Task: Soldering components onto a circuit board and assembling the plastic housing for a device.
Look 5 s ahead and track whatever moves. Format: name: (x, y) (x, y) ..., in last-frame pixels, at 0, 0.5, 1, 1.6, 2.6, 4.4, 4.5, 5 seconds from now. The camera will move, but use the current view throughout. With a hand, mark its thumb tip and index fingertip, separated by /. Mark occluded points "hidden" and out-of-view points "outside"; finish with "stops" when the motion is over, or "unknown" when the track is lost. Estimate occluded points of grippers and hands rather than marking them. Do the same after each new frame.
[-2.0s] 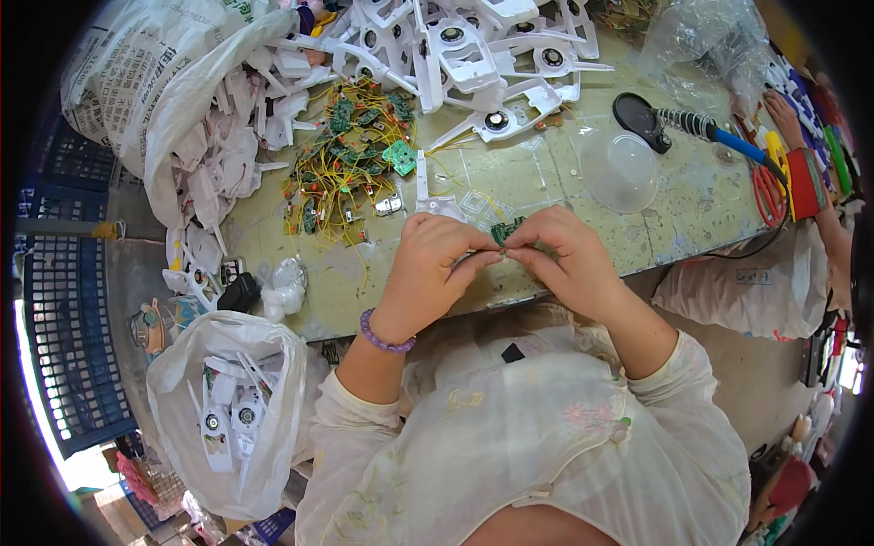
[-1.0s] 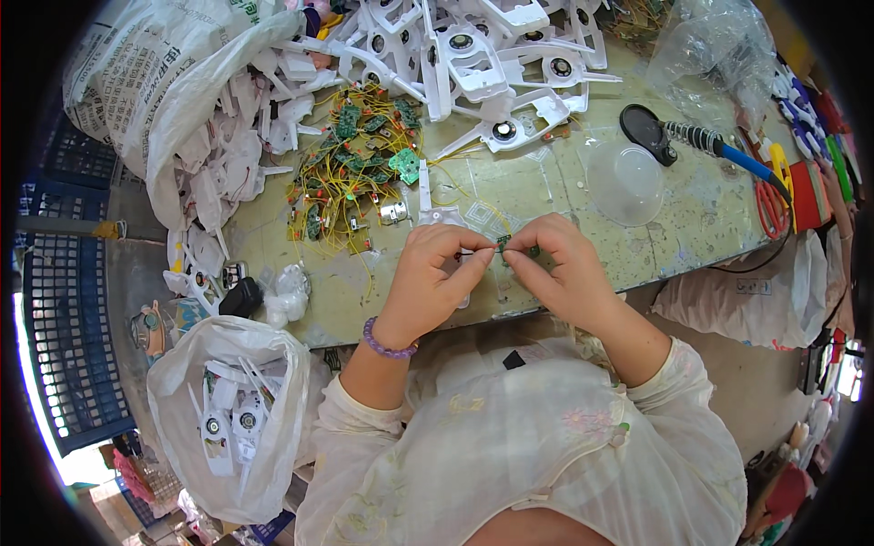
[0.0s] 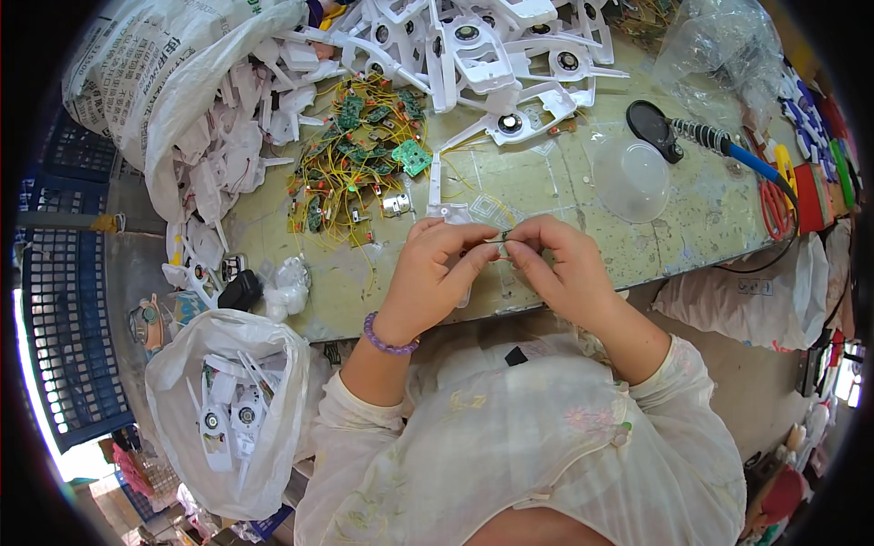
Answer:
small green circuit board with yellow wires: (511, 240) (522, 229) stops
blue and black soldering iron: (736, 152) (736, 152) (744, 154) (643, 274) (629, 279) (635, 274) stops
left hand: (492, 254)/(493, 243) (497, 266)/(495, 260) (496, 261)/(496, 256) (505, 255)/(509, 245) (501, 256)/(505, 246) (502, 253)/(503, 244) (501, 253)/(503, 244) (496, 266)/(509, 253)
right hand: (513, 250)/(514, 243) (531, 244)/(536, 220) (735, 140)/(741, 139) (670, 291)/(664, 277) (636, 299)/(637, 286) (659, 296)/(654, 277) (658, 297)/(654, 278) (665, 291)/(658, 274)

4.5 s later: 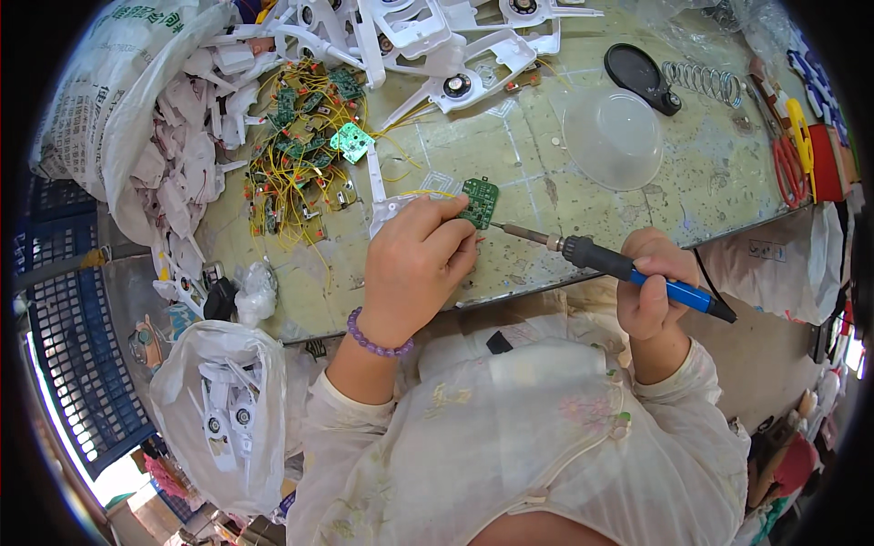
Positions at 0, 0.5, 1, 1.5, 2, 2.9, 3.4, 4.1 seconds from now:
small green circuit board with yellow wires: (478, 203) (478, 204) (478, 208) (479, 212) (481, 214) (462, 215) stops
blue and black soldering iron: (615, 263) (619, 259) (617, 259) (613, 268) (625, 254) (603, 264) (589, 268) (586, 273)
white plastic housing base with antenna: (386, 214) (386, 214) (386, 214) (394, 209) (389, 209) (363, 213) stops
left hand: (463, 236)/(462, 227) (456, 253)/(468, 238) (460, 244)/(466, 236) (458, 245)/(457, 238) (455, 245)/(459, 234) (447, 239)/(448, 232) stops
right hand: (649, 286)/(645, 261) (657, 280)/(649, 257) (650, 281)/(644, 257) (644, 293)/(637, 266) (665, 276)/(658, 250) (634, 275)/(630, 256) (604, 278)/(606, 261) (598, 283)/(598, 272)

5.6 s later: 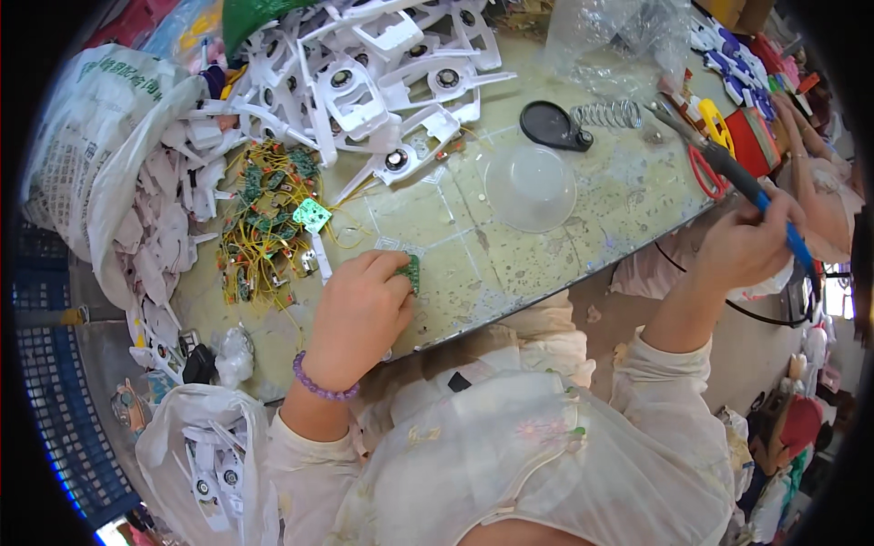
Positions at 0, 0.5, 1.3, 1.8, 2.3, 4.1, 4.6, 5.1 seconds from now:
small green circuit board with yellow wires: (411, 273) (415, 259) (315, 293) (325, 309) (341, 328) (409, 336) hidden hidden
blue and black soldering iron: (743, 180) (640, 116) (640, 116) (640, 116) (640, 116) (492, 303) (474, 317) (471, 316)
white plastic housing cover with speaker: (408, 153) (408, 153) (406, 269) stops
left hand: (401, 299)/(399, 293) (417, 270)/(400, 253) (322, 314)/(272, 258) (337, 323)/(295, 274) (375, 310)/(370, 298) (400, 290)/(396, 287) stops
right hand: (768, 190)/(761, 180) (602, 141)/(615, 147) (412, 301)/(407, 280) (371, 275)/(360, 248) (390, 298)/(382, 222) (553, 355)/(550, 309) (533, 356)/(532, 313) (528, 352)/(524, 312)

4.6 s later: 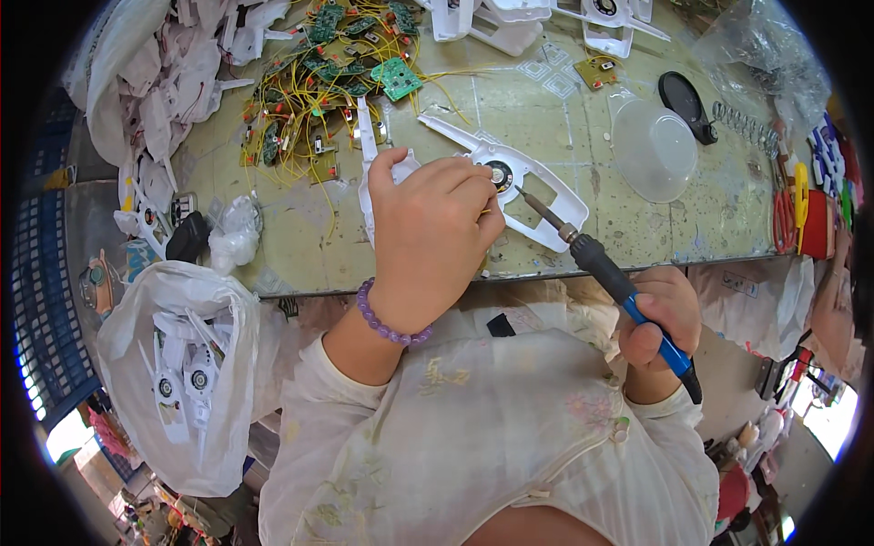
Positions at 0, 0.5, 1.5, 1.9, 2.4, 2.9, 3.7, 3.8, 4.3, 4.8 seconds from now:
blue and black soldering iron: (610, 277) (603, 274) (590, 274) (588, 274) (601, 289) (632, 293) (664, 296) (666, 296) (661, 280) (645, 272)
left hand: (486, 198)/(485, 195) (488, 196)/(488, 196) (490, 197)/(487, 199) (489, 196)/(489, 196) (490, 198)/(488, 196) (487, 194)/(487, 193) (476, 226)/(470, 215) (485, 221)/(479, 211) (490, 197)/(484, 197) (491, 197)/(487, 198)
right hand: (637, 341)/(645, 292) (635, 335)/(639, 288) (622, 342)/(631, 295) (621, 336)/(628, 296) (608, 319)/(619, 297) (645, 344)/(653, 297) (673, 333)/(674, 287) (671, 331)/(671, 288) (644, 315)/(650, 285) (617, 305)/(631, 283)

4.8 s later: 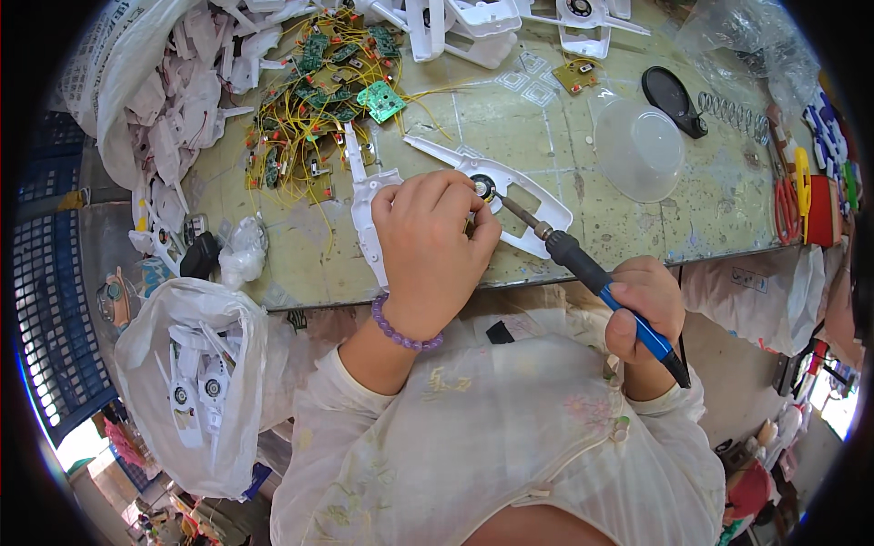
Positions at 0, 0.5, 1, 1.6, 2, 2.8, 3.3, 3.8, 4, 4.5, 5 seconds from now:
small green circuit board with yellow wires: hidden hidden hidden hidden hidden (473, 238) (451, 219) (424, 197) (417, 201) hidden hidden
blue and black soldering iron: (591, 273) (574, 281) (560, 286) (670, 248) (827, 246) (774, 137) stops
white plastic housing base with antenna: (369, 212) (369, 212) (369, 212) (369, 212) (369, 212) (374, 223) (355, 211) (360, 229) (349, 241) (414, 241) (152, 282)
white plastic housing cover with speaker: (497, 195) (497, 195) (497, 195) (497, 195) (497, 195) (497, 195) (498, 174) (398, 192) (395, 195) (423, 216) (154, 255)
left hand: (478, 208)/(472, 209) (479, 210)/(473, 211) (482, 209)/(476, 210) (487, 206)/(483, 209) (476, 214)/(470, 206) (472, 276)/(449, 269) (398, 251)/(388, 250) (365, 204)/(358, 194) (359, 196)/(344, 192) (450, 202)/(404, 170) (184, 313)/(149, 297)
right hand: (602, 308)/(614, 285) (587, 316)/(600, 293) (584, 302)/(590, 282) (721, 292)/(707, 254) (847, 272)/(835, 257) (552, 232)/(571, 171) (523, 236)/(538, 187) (426, 283)/(371, 268) (423, 287)/(380, 263) (453, 279)/(411, 251) (451, 267)/(426, 265)

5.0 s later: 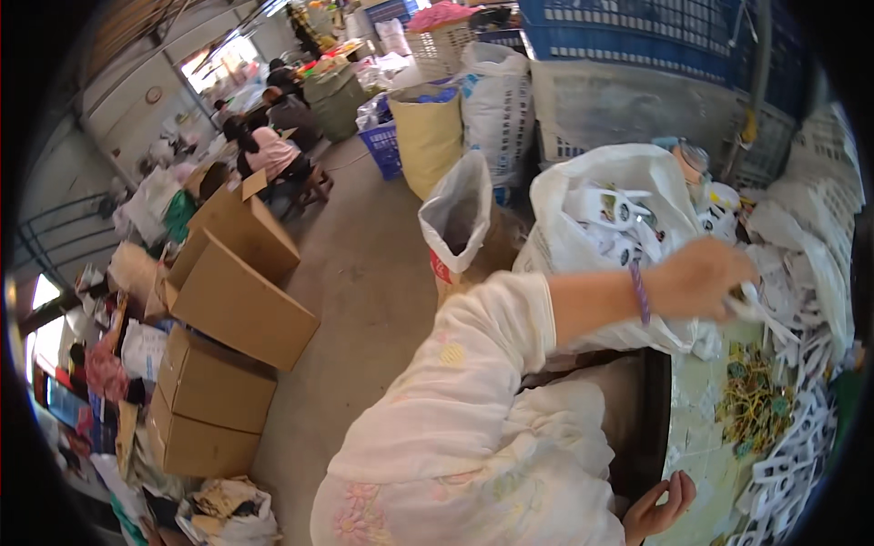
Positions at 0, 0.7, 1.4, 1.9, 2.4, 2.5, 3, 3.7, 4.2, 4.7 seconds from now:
white plastic housing base with antenna: (751, 306) (647, 262) (639, 257) stops
white plastic housing cover with speaker: (759, 314) (642, 246) (608, 205) stops
white plastic housing base with red lead: hidden hidden hidden hidden (736, 480) (682, 508) (692, 488) (691, 500) (691, 500) (676, 486)
bright green circuit board with yellow wires: (744, 442) (744, 442) (744, 442) (744, 442) (744, 442) (744, 442) (743, 442) (740, 487) (718, 512) (724, 534)
left hand: (727, 320)/(744, 293) (633, 329)/(627, 306) (691, 450)/(726, 436) (719, 249)/(709, 235) (702, 453)/(695, 456) (664, 468)/(657, 468) (730, 443)/(736, 441) (742, 466)/(742, 467) (696, 500)/(708, 505) (640, 515)/(670, 510)
right hand: (667, 485)/(677, 474) (630, 478)/(636, 469) (646, 517)/(659, 512) (653, 523)/(663, 519) (666, 529)/(698, 538) (656, 525)/(693, 525) (662, 507)/(683, 509) (718, 515)/(721, 514) (725, 519)/(735, 506) (721, 535)/(725, 538)

